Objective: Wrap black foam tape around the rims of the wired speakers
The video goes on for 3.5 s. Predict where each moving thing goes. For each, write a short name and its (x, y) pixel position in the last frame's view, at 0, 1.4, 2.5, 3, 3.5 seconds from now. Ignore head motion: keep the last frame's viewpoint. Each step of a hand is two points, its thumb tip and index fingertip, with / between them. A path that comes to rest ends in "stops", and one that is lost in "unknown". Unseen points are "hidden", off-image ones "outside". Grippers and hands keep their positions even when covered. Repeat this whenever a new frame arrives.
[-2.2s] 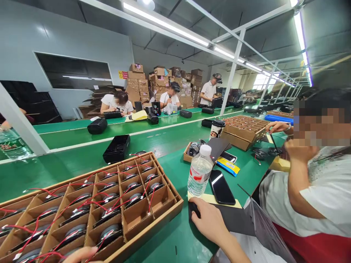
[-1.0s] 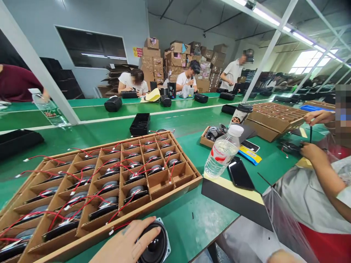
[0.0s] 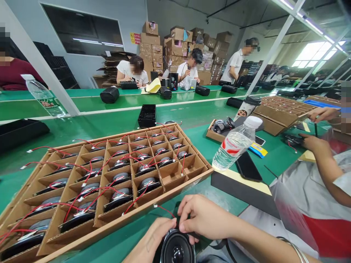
black foam tape strip: (219, 247) (207, 219) (207, 234) (198, 248) (202, 240)
right hand: (183, 230)/(180, 236) (241, 214)/(238, 220) unknown

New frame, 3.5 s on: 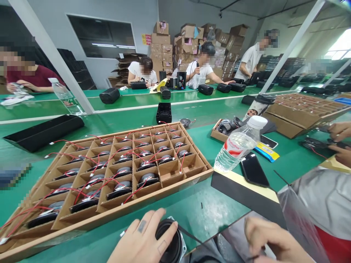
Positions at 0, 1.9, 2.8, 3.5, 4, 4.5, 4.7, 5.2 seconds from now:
black foam tape strip: (193, 237) (193, 219) (186, 216) (193, 234) (188, 246) (187, 218) (182, 212) (181, 202)
right hand: outside (216, 233)/(221, 232) (207, 216)/(214, 217) (210, 255)/(219, 257) unknown

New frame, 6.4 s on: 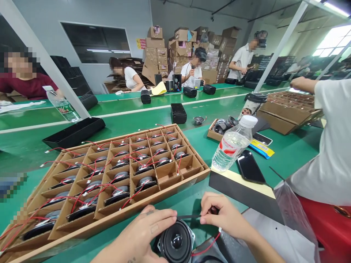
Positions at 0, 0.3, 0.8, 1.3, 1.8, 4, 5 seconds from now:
round black speaker with red wire: (177, 242) (178, 242) (180, 244) (180, 244) hidden hidden (145, 127)
black foam tape strip: (188, 217) (189, 219) (189, 223) (193, 231) hidden hidden hidden
left hand: outside/(176, 219) outside/(178, 219) (175, 253)/(180, 220) (171, 240)/(184, 222) unknown
right hand: (197, 222)/(203, 221) (198, 225)/(203, 224) (197, 233)/(202, 232) (196, 240)/(202, 238) outside/(194, 226) (214, 174)/(208, 169) (217, 178)/(219, 184)

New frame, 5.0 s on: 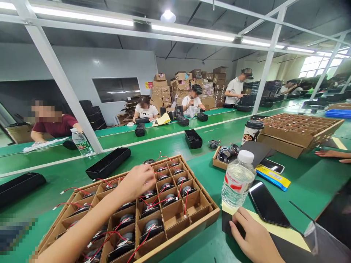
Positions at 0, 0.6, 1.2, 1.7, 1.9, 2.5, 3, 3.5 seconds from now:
round black speaker with red wire: (152, 230) (152, 227) outside outside outside outside outside outside
black foam tape strip: hidden hidden hidden hidden outside (185, 258) (186, 261) outside
black foam sheet with yellow backing: (271, 240) (266, 244) stops
left hand: (154, 180)/(152, 182) (148, 222)/(153, 227) (160, 247)/(163, 261) outside outside outside/(182, 261) outside outside/(183, 262)

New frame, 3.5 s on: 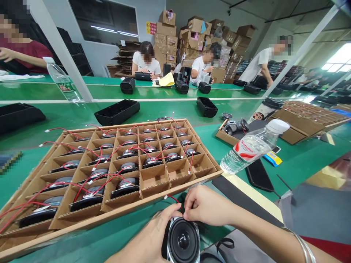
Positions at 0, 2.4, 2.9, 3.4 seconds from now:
black foam tape strip: (183, 206) (214, 242) (201, 249) (225, 218)
left hand: outside/(180, 205) (177, 253)/(186, 213) (178, 258)/(192, 222) outside/(188, 217)

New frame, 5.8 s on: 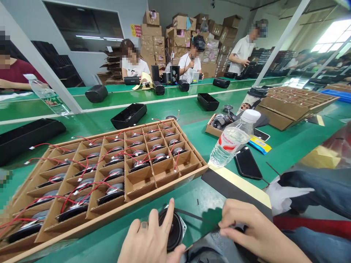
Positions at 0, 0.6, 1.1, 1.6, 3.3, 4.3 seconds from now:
black foam tape strip: (193, 216) (188, 209) (190, 212) (192, 219) (189, 219) (183, 212)
right hand: (220, 231)/(224, 239) (214, 208)/(216, 213) (215, 214)/(218, 219) (215, 227)/(219, 234) (212, 238)/(204, 242) (194, 214)/(194, 216)

